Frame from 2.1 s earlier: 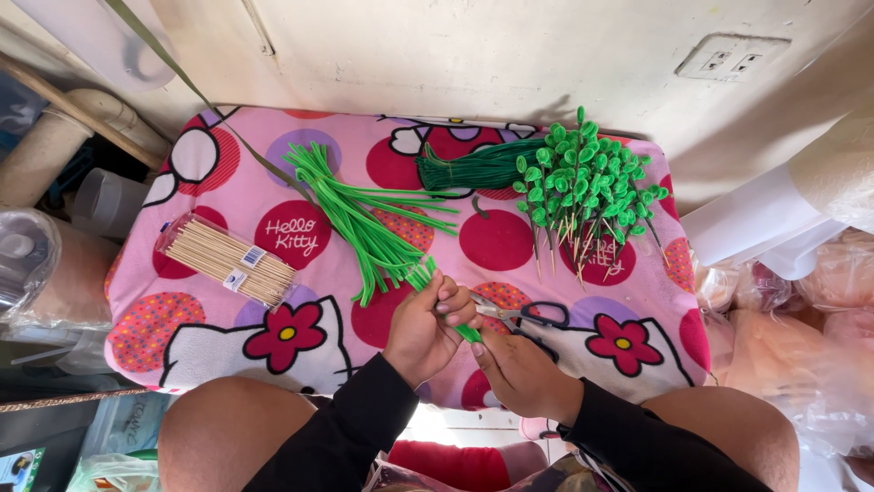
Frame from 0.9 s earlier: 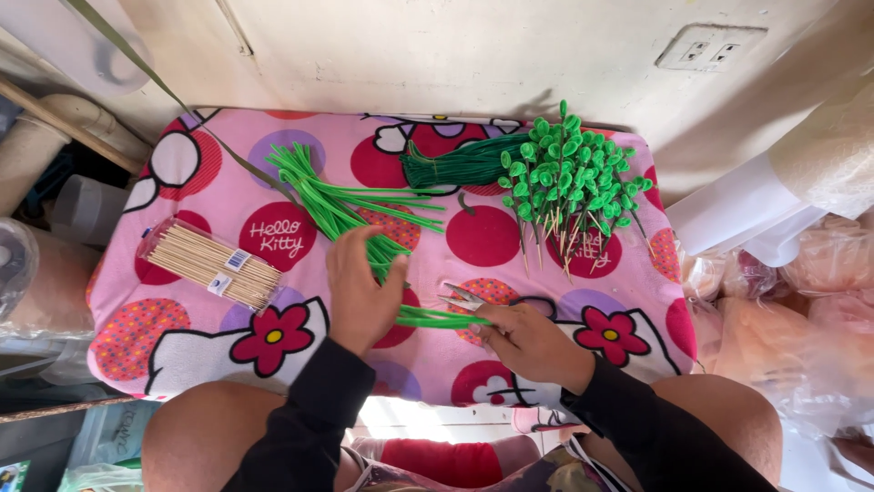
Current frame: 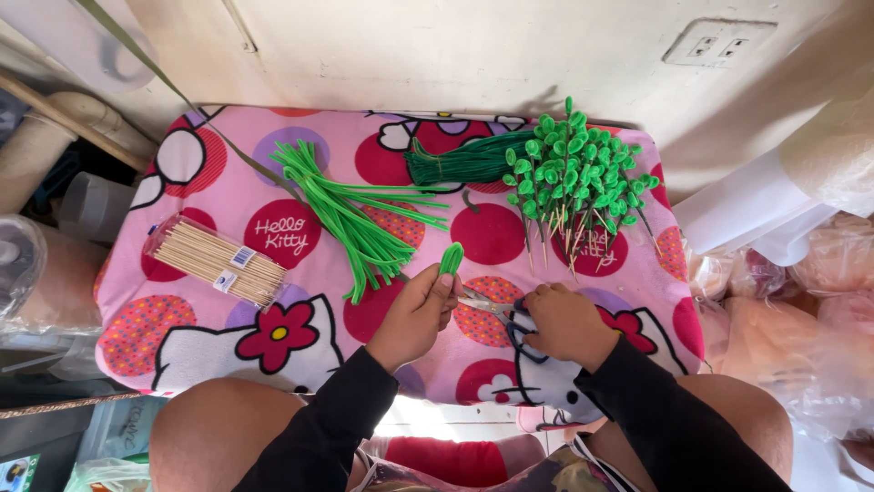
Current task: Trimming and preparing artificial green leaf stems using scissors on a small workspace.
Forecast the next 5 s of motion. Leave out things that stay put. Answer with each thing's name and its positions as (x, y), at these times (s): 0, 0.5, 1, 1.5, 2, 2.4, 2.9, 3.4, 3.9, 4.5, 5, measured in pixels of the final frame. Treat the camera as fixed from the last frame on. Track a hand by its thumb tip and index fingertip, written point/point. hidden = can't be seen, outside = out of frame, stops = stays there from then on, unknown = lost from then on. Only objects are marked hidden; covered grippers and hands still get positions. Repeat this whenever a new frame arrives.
scissors with dark blue handles: (504, 312) (507, 296) (533, 298) (504, 329) (509, 315) (520, 323) (501, 336) (515, 327) (501, 337) (502, 333) (508, 323)
small bunch of green pipe cleaners: (448, 268) (416, 250) (404, 243) (435, 257) (459, 271) (470, 283) (441, 288) (453, 280) (440, 279) (446, 274) (470, 286)
left hand: (447, 274)/(462, 293) (414, 258)/(434, 252) (400, 252)/(423, 243) (437, 267)/(454, 270) (455, 282)/(473, 254) (465, 291)/(481, 305) (429, 266)/(468, 267) (447, 274)/(477, 262) (432, 271)/(462, 258) (436, 275)/(463, 273) (460, 287)/(484, 275)
right hand: (526, 340)/(534, 310) (528, 322)/(532, 299) (535, 341)/(542, 322) (539, 358)/(490, 365) (552, 337)/(500, 356) (552, 379)/(488, 355) (538, 397)/(483, 369) (551, 383)/(486, 366) (548, 404)/(486, 372) (556, 402)/(487, 370) (562, 387)/(492, 364)

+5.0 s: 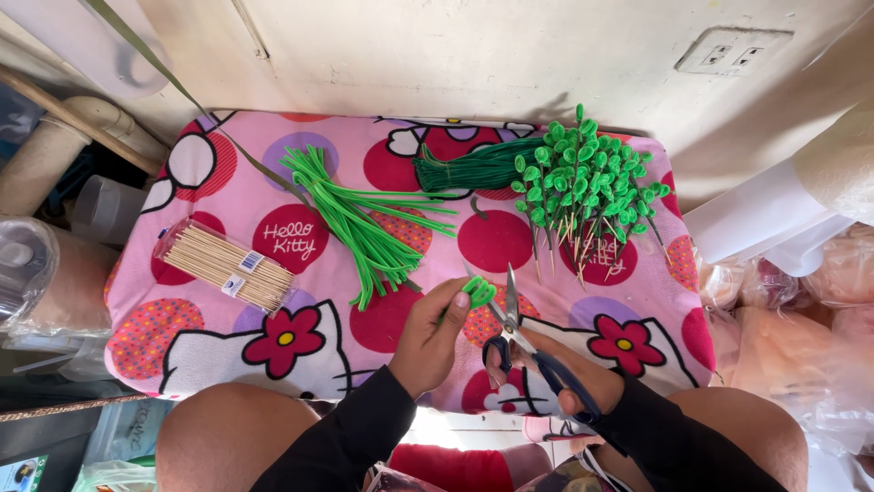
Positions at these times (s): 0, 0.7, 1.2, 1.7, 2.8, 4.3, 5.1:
scissors with dark blue handles: (516, 338) (514, 330) (520, 335) (515, 339) (543, 292) stops
small bunch of green pipe cleaners: (477, 294) (493, 306) (496, 315) (497, 320) (477, 291) (474, 296) (459, 293)
single short green pipe cleaner: hidden hidden hidden hidden hidden (517, 290) (507, 358)
left hand: (466, 295)/(491, 283) (489, 314)/(490, 339) (492, 325)/(496, 344) (492, 332)/(491, 344) (469, 316)/(474, 278) (469, 280)/(472, 277) (503, 339)/(507, 329)
right hand: (570, 401)/(498, 374) (588, 391)/(490, 344) (602, 398)/(488, 357) (551, 412)/(489, 358) (558, 310)/(564, 298) (547, 291)/(545, 288) (514, 324)/(511, 321)

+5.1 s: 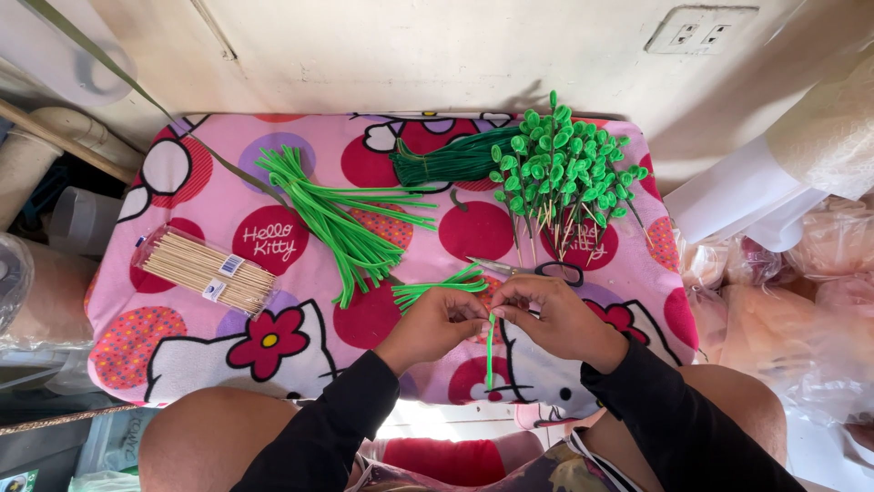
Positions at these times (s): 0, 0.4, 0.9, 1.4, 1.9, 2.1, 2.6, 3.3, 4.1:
single short green pipe cleaner: (490, 347) (501, 341) (481, 288) (496, 301) (493, 311) (497, 303) (487, 310) (492, 308) (478, 307)
left hand: (488, 328)/(491, 319) (484, 317)/(489, 316) (474, 288)/(474, 286) (463, 278)/(477, 289) (471, 311)/(484, 319) (460, 291)/(471, 294) (473, 311)/(480, 310) (475, 305)/(476, 295) (465, 309)/(470, 311)
right hand: (495, 312)/(491, 309) (496, 303)/(492, 304) (490, 290)/(485, 295) (503, 301)/(500, 305) (496, 311)/(494, 310) (505, 302)/(502, 306) (491, 309)/(486, 315) (494, 308)/(492, 310) (490, 302)/(487, 302)

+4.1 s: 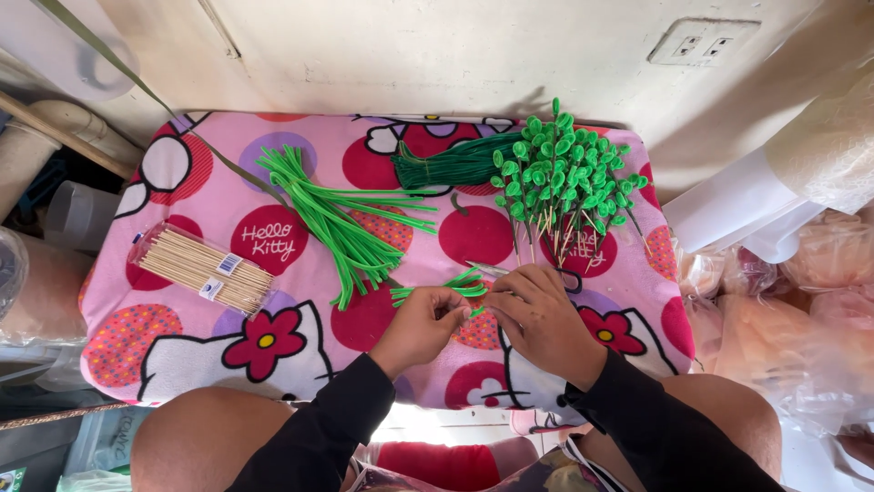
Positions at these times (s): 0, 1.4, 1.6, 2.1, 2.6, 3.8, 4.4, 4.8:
single short green pipe cleaner: (479, 312) (494, 340) (501, 334) (495, 308) (494, 326) (497, 319) (516, 321) (514, 375)
left hand: (466, 313)/(471, 316) (477, 323)/(481, 322) (480, 316)/(485, 315) (483, 304)/(482, 300) (485, 315)/(483, 352) (484, 321)/(486, 314) (479, 316)/(481, 309) (504, 361)/(503, 371)
right hand: (491, 307)/(488, 307) (499, 313)/(499, 313) (505, 315)/(502, 316) (499, 312)/(500, 314) (496, 326)/(493, 328) (494, 319)/(490, 321) (593, 246)/(517, 252) (622, 245)/(528, 239)

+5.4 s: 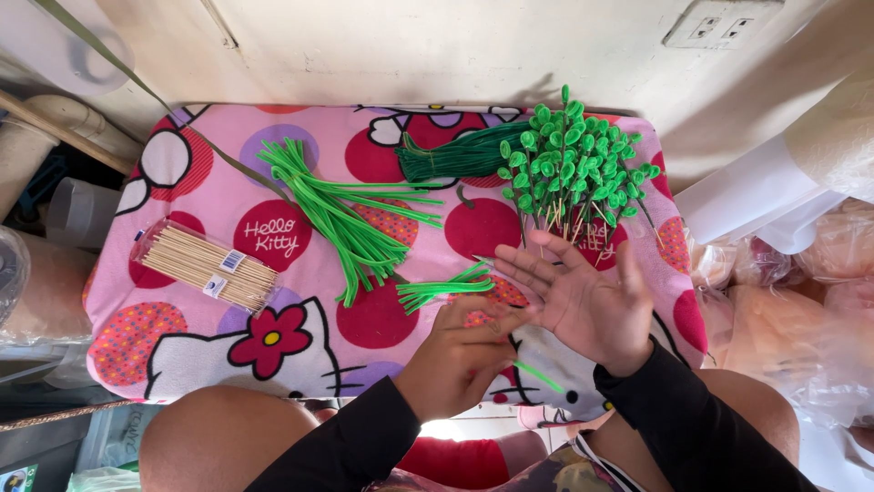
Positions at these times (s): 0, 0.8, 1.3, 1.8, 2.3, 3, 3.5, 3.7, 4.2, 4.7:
single short green pipe cleaner: (530, 372) (495, 320) (492, 320) (488, 328) (477, 292) (494, 350) (511, 293) (509, 298) (490, 325) (503, 289)
left hand: (514, 356)/(517, 361) (483, 320)/(485, 314) (485, 323)/(486, 317) (478, 329)/(481, 326) (478, 323)/(480, 322) (475, 319)/(474, 329) (490, 321)/(484, 295) (486, 323)/(483, 319) (467, 343)/(464, 359) (494, 324)/(482, 293)
right hand: (626, 243)/(529, 237) (505, 317)/(502, 321) (503, 316)/(504, 318) (493, 317)/(491, 314) (489, 325)/(480, 313) (485, 336)/(479, 313) (496, 312)/(493, 319) (491, 318)/(494, 324) (490, 338)/(494, 342) (495, 297)/(497, 314)

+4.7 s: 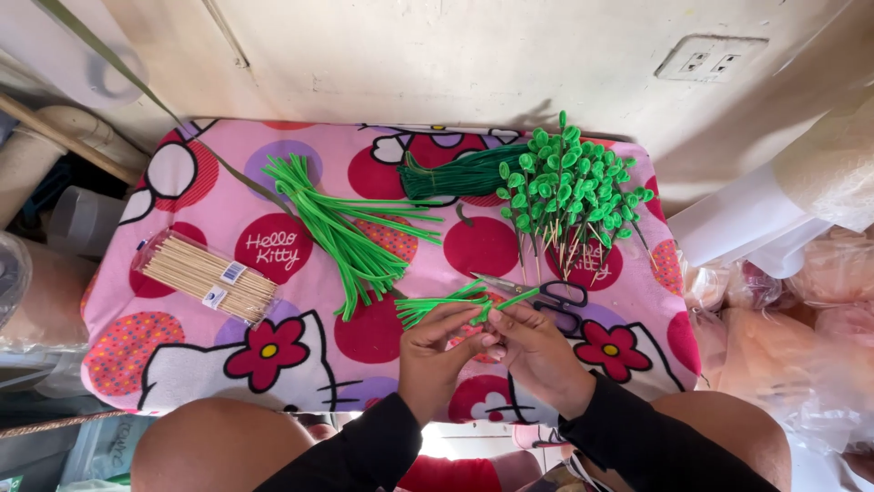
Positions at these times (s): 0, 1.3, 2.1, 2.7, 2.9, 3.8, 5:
single short green pipe cleaner: (501, 306) (487, 316) (485, 335) (484, 322) (481, 324) (479, 342) (472, 342)
left hand: (492, 340)/(481, 309) (479, 323)/(476, 317) (472, 343)/(470, 343) (473, 323)/(473, 310) (478, 328)/(481, 323) (478, 351)/(480, 350) (464, 348)/(470, 350)
right hand: (494, 314)/(495, 330) (479, 323)/(474, 323) (487, 337)/(483, 337) (496, 316)/(490, 321) (494, 316)/(487, 322) (488, 336)/(477, 335) (486, 347)/(483, 341)

